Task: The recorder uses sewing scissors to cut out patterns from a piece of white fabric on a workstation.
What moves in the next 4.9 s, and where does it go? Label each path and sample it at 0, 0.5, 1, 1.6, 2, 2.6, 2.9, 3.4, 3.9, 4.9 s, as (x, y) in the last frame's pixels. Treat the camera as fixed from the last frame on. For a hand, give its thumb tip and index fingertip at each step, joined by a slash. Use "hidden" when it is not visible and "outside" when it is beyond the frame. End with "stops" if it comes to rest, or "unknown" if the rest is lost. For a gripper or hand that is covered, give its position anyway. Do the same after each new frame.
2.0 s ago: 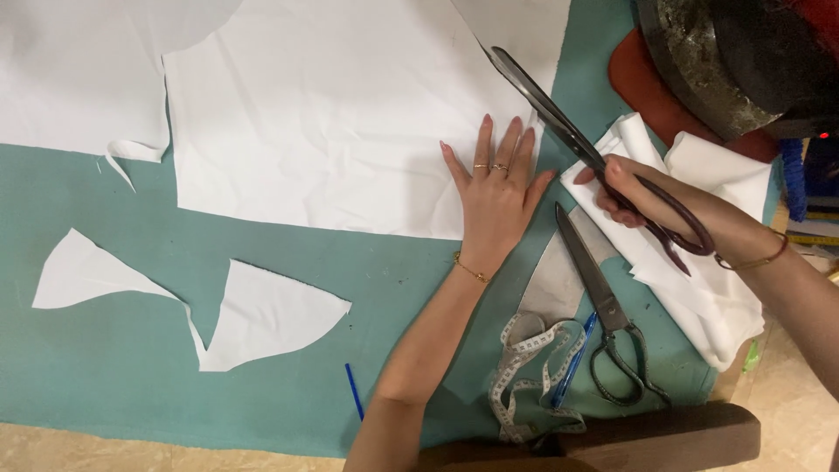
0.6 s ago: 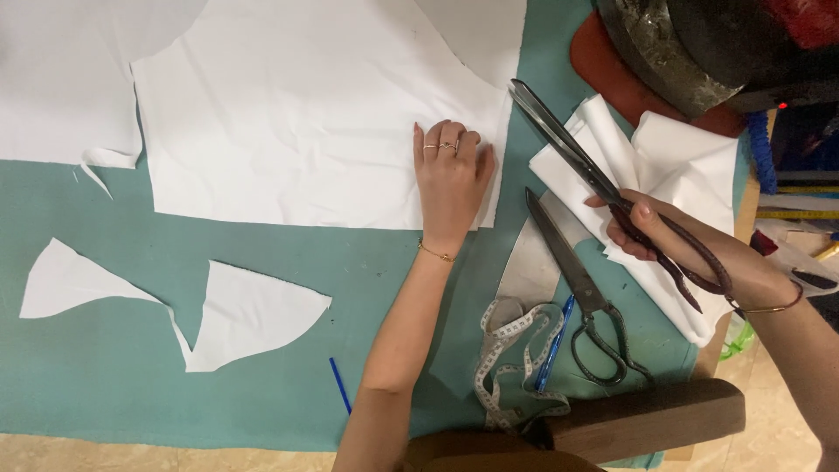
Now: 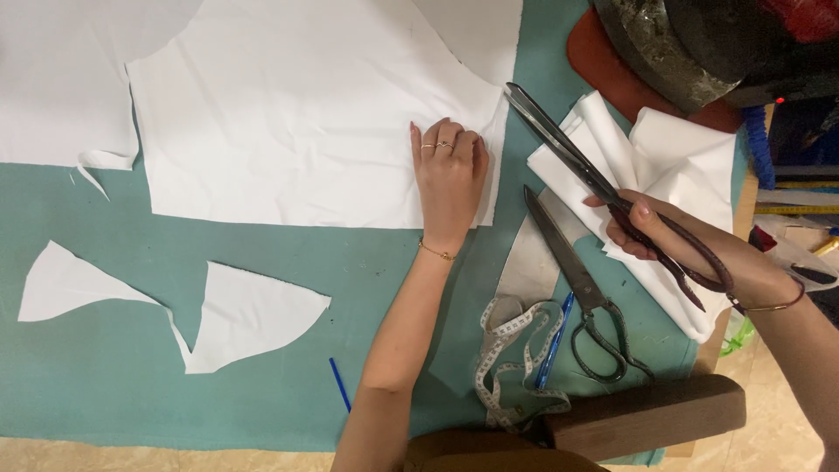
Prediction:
large shears with maroon handles: (616, 201) (616, 200) (620, 200) (609, 157) (598, 147) (595, 146) (596, 148) (591, 151) (585, 154) (581, 152)
left hand: (477, 143)/(473, 140) (406, 141)/(400, 142) (492, 150)/(486, 127) (482, 149)/(479, 137) stops
right hand: (628, 200)/(585, 208) (628, 196)/(589, 206) (629, 195)/(592, 208) (633, 151)/(580, 176) (607, 151)/(575, 168) (598, 155)/(574, 167) (600, 155)/(573, 169) (598, 156)/(568, 173) (597, 158)/(566, 178) (588, 160)/(567, 180)

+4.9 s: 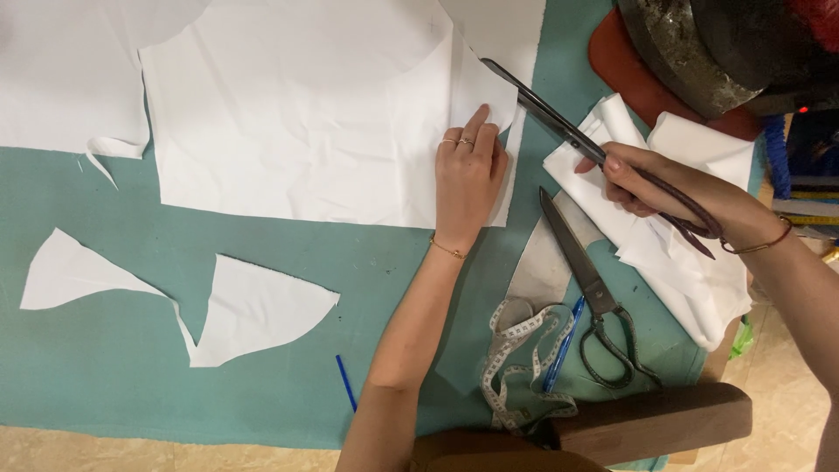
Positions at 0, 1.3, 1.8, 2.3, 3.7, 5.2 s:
large shears with maroon handles: (595, 153) (596, 152) (609, 151) (636, 165) (625, 152) (624, 155)
right hand: (603, 162)/(579, 181) (594, 166)/(586, 183) (616, 158)/(587, 174) (651, 169)/(612, 180) (636, 156)/(604, 175) (634, 158)/(605, 179)

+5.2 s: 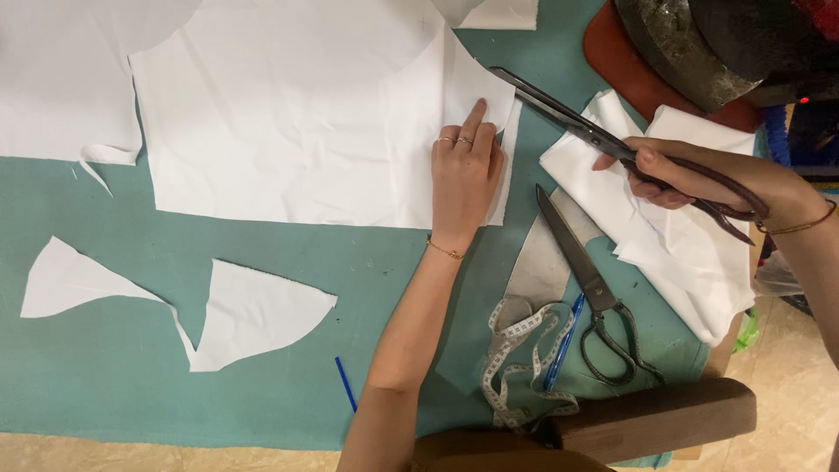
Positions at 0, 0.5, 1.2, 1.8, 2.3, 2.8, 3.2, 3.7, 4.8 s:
large shears with maroon handles: (619, 151) (646, 146) (608, 324) (277, 400) (234, 362) (193, 318) (151, 317) (83, 293) (50, 129)
large white fabric sheet: (63, 76) (63, 76) (63, 76) (63, 76) (63, 76) (63, 76) outside outside outside
left hand: (494, 143)/(491, 133) (507, 136)/(494, 131) (450, 166)/(441, 158) (131, 349)/(120, 341) (102, 323)/(82, 314) (132, 156)/(95, 121) (122, 151)/(107, 123) (33, 110)/(39, 104) outside
right hand: (629, 154)/(600, 175) (657, 158)/(609, 170) (656, 363)/(591, 311) (281, 419)/(276, 385) (239, 381)/(237, 354) (192, 337)/(197, 303) (158, 335)/(149, 298) (96, 310)/(81, 273) (28, 131)/(40, 104)

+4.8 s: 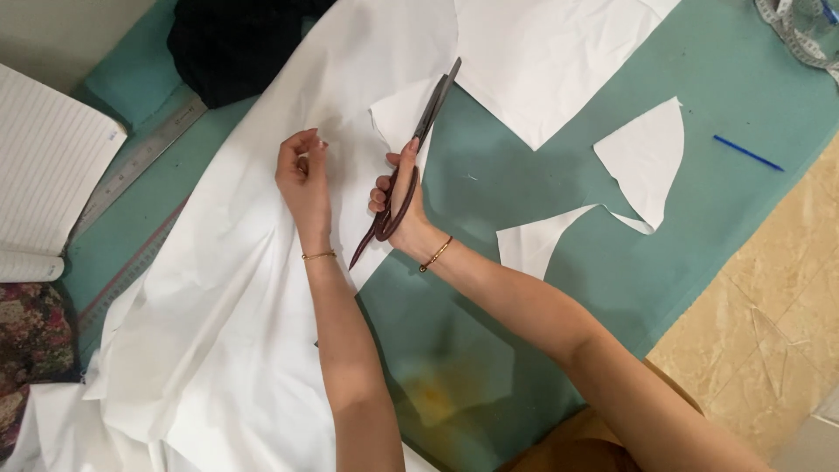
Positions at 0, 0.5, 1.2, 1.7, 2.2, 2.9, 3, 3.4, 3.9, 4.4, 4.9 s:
large shears with maroon handles: (413, 151) (415, 153) (410, 158) (422, 146) (426, 144) (442, 136) (442, 136) (445, 133) (462, 126) (470, 114) (480, 96)
left hand: (317, 143)/(316, 134) (325, 145)/(323, 134) (370, 156)/(360, 148) (389, 171)/(375, 155) (389, 169)/(377, 162) (384, 168)/(377, 167) stops
right hand: (417, 140)/(386, 161) (420, 140)/(390, 161) (415, 145)/(386, 168) (428, 134)/(398, 160) (431, 133)/(406, 160) (450, 121)/(424, 154) (451, 121)/(426, 155) (453, 118)/(431, 155) (470, 108)/(448, 149) (474, 95)/(462, 140) (483, 71)/(469, 121)

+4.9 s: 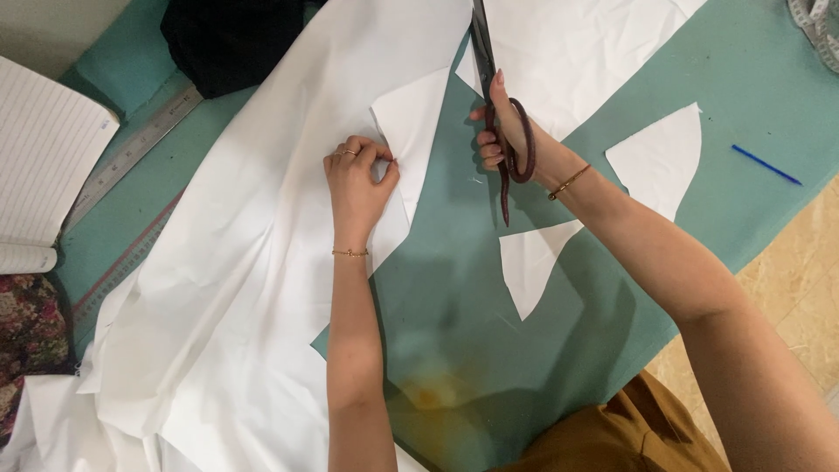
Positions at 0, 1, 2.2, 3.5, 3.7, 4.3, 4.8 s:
large shears with maroon handles: (494, 97) (496, 78) (472, 65) outside outside (740, 216) (701, 258)
large white fabric sheet: (266, 257) (271, 256) (270, 260) outside stops
white fabric scrap of two joined triangles: (637, 184) (637, 184) (637, 184) (581, 242) (576, 276) (631, 276) outside
left hand: (393, 164)/(388, 164) (368, 148)/(365, 146) (364, 149)/(360, 148) (594, 208)/(574, 199) (539, 267)/(525, 272) (586, 284)/(574, 274) outside
right hand: (499, 72)/(482, 123) (503, 47)/(482, 99) (485, 29)/(463, 79) outside outside/(825, 169) (781, 205)/(710, 228) (726, 250)/(676, 265)

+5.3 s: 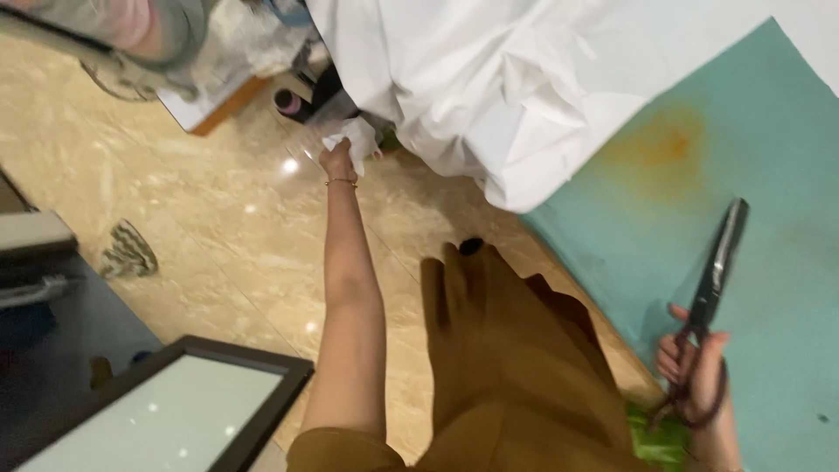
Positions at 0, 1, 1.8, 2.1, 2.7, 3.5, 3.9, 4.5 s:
large shears with maroon handles: (697, 324) (674, 374) outside outside outside outside outside outside
left hand: (349, 134)/(344, 132) (460, 266)/(461, 256) outside outside outside outside outside outside
right hand: (729, 331)/(671, 311) (701, 394)/(654, 358) outside outside outside outside outside outside

